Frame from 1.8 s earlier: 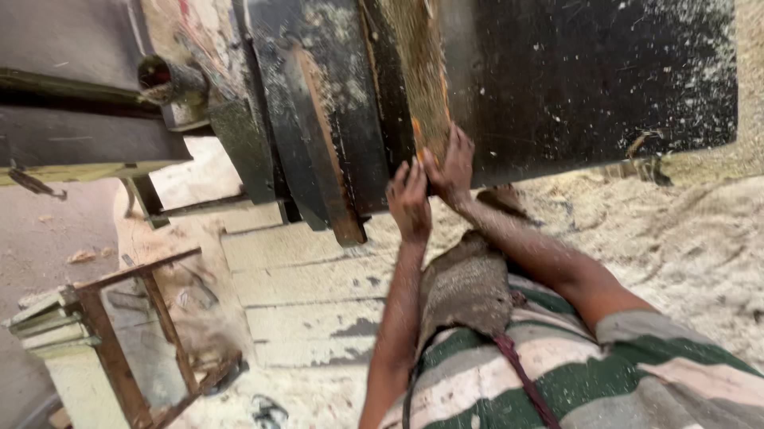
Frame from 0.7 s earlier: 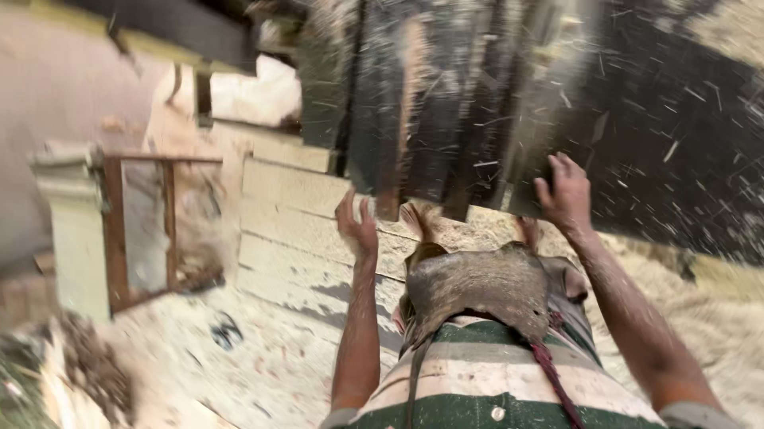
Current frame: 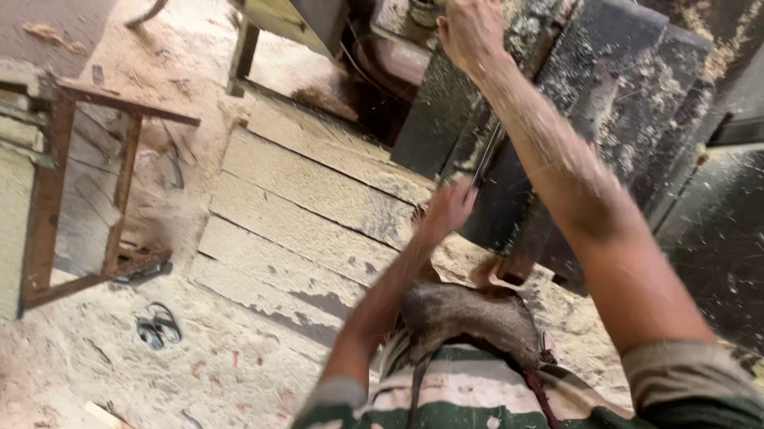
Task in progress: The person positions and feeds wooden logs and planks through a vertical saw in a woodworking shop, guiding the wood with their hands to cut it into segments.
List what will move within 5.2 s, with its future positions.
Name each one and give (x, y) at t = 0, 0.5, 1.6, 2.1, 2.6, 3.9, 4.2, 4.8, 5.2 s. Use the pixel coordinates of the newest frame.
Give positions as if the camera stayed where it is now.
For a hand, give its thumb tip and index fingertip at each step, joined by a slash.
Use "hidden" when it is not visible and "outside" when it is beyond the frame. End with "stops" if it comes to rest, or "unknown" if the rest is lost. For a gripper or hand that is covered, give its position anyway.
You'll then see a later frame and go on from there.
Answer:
flat dark metal bar: (475, 164) (339, 218) (408, 232) (414, 233) (452, 204) (356, 108) (370, 92) (398, 61) (420, 35)
oil brush with a stick handle: hidden (436, 2) (652, 149) (675, 173) (673, 242) (561, 32) stops
left hand: (473, 188)/(472, 184) (345, 250)/(344, 244) (417, 266)/(416, 249) (426, 264)/(421, 248) (454, 230)/(454, 236) (362, 120)/(371, 134) (354, 76)/(356, 78) (435, 37)/(420, 33) (434, 33)/(418, 50)
right hand: (447, 18)/outside (454, 10)/(454, 23) (635, 161)/(617, 167) (674, 189)/(678, 191) (667, 259)/(658, 262) (503, 73)/(498, 83) (515, 188)/(556, 183) (560, 179)/(591, 181) (572, 176)/(605, 178)

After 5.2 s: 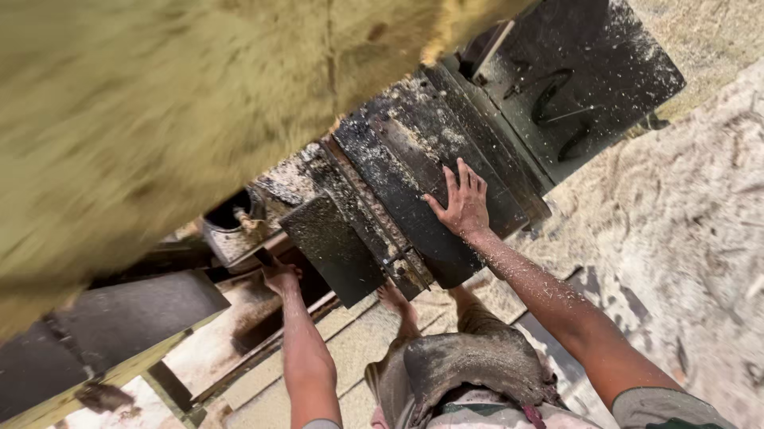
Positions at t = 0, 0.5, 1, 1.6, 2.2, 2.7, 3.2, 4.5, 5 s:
flat dark metal bar: (266, 259) (286, 296) (227, 266) (141, 222) outside outside outside hidden outside
left hand: (268, 250)/(279, 260) (242, 291)/(254, 286) (65, 178)/(63, 175) (65, 215)/(62, 212) outside outside outside outside outside
right hand: (430, 196)/(449, 166) (430, 190)/(450, 161) (432, 182)/(453, 151) (430, 192)/(450, 159) (474, 189)/(466, 165) (471, 196)/(470, 163) (469, 193)/(471, 160) (469, 179)/(474, 149) (471, 179)/(475, 149)

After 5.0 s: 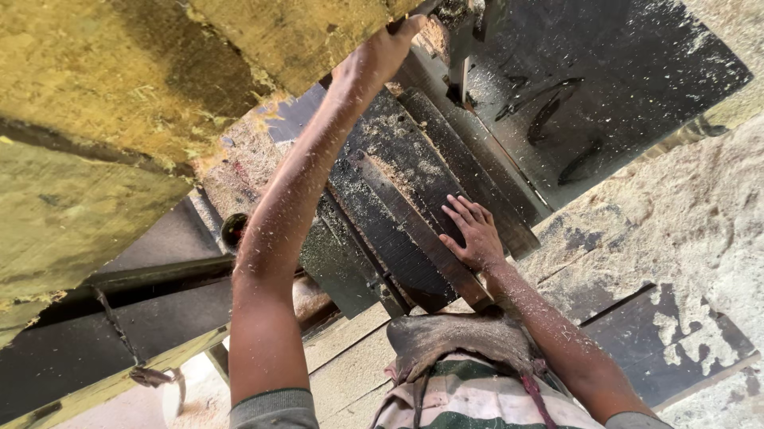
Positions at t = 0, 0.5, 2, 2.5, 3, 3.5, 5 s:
left hand: (411, 20)/(400, 25) (349, 35)/(346, 36) (383, 256)/(365, 254) (478, 282)/(474, 274) (612, 242)/(605, 227) (636, 175)/(622, 167) outside/(751, 93)
right hand: (440, 237)/(446, 206) (440, 234)/(445, 203) (449, 234)/(447, 207) (571, 313)/(579, 303) (650, 331)/(646, 333) outside outside

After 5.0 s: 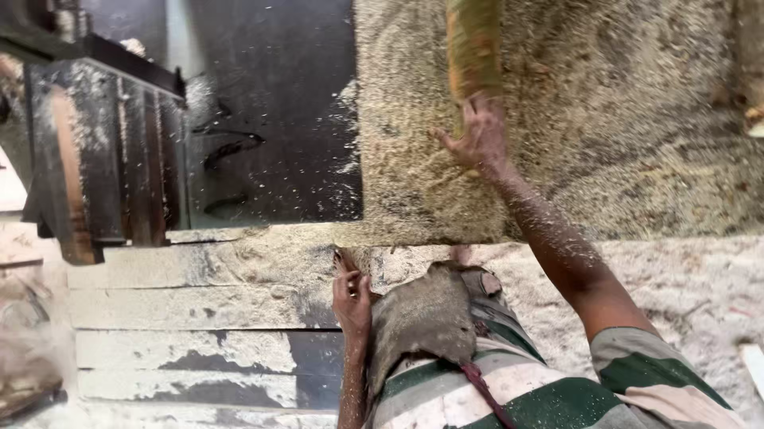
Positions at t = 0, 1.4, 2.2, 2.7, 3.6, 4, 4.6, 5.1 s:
slim log with greenish, orange-patched bark: (474, 45) (433, 110) (386, 205) (403, 233) (340, 255) (335, 232) (334, 188) (345, 139)
left hand: (363, 274)/(357, 271) (367, 250)/(355, 241) (432, 322)/(417, 287) (440, 325)/(435, 301) (368, 374)/(368, 345) (360, 358)/(358, 326) (365, 304)/(367, 284) (372, 233)/(348, 223)
right hand: (443, 129)/(481, 81) (418, 182)/(468, 154) (390, 313)/(414, 260) (404, 315)/(433, 268) (339, 362)/(377, 316) (333, 343)/(369, 296) (333, 293)/(365, 242) (341, 223)/(376, 179)

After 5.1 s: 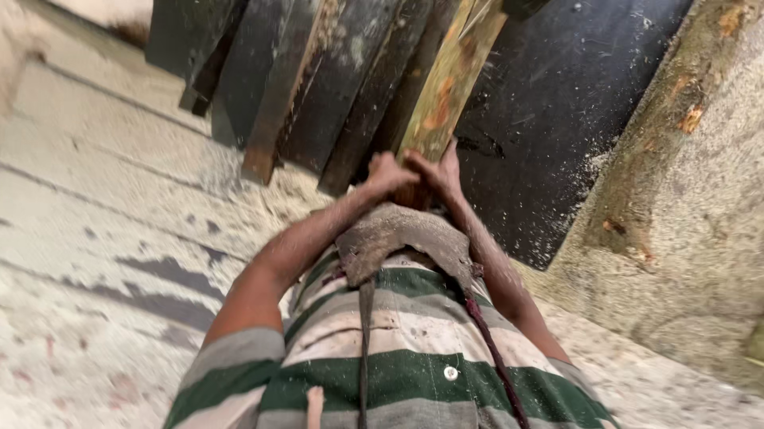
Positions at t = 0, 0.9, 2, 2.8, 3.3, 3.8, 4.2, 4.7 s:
slim log with greenish, orange-patched bark: (451, 77) (450, 37) outside (473, 30) (466, 127) (432, 182) (418, 202) (428, 174)
left hand: (422, 178)/(393, 165) (444, 106)/(409, 112) (381, 204)/(371, 198) (355, 254)/(346, 248) (434, 203)/(418, 180) (394, 273)/(393, 271) (377, 309)/(371, 288) (396, 311)/(371, 243)
right hand: (408, 154)/(448, 130) (460, 76)/(456, 87) outside (516, 153)/(508, 151) (438, 179)/(478, 168) (382, 288)/(432, 251) (394, 310)/(420, 272) (400, 267)/(428, 242)

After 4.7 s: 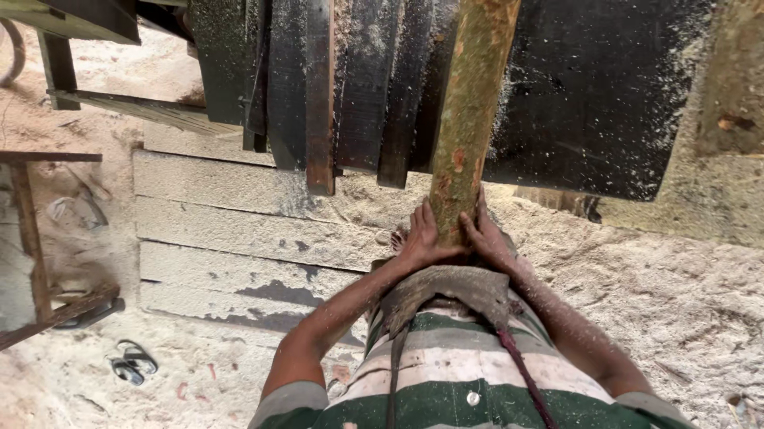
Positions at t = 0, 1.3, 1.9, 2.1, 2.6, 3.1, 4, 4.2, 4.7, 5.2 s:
slim log with greenish, orange-patched bark: (470, 113) (480, 64) (492, 22) (492, 11) hidden hidden (514, 93) (492, 124) (472, 96) (464, 49)
left hand: (465, 259)/(426, 199) (438, 147)/(442, 115) (456, 74)/(452, 37) (457, 64)/(439, 38) (394, 209)/(389, 206) (391, 237)/(382, 230) (476, 234)/(447, 192) (467, 249)/(449, 202) (415, 244)/(420, 201) (443, 185)/(439, 129)
right hand: (461, 213)/(484, 183) (487, 98)/(501, 85) (506, 19)/(523, 12) outside outside (400, 114)/(405, 97) (483, 128)/(540, 96) (444, 189)/(495, 165) (426, 175)/(475, 151) (431, 111)/(478, 88)

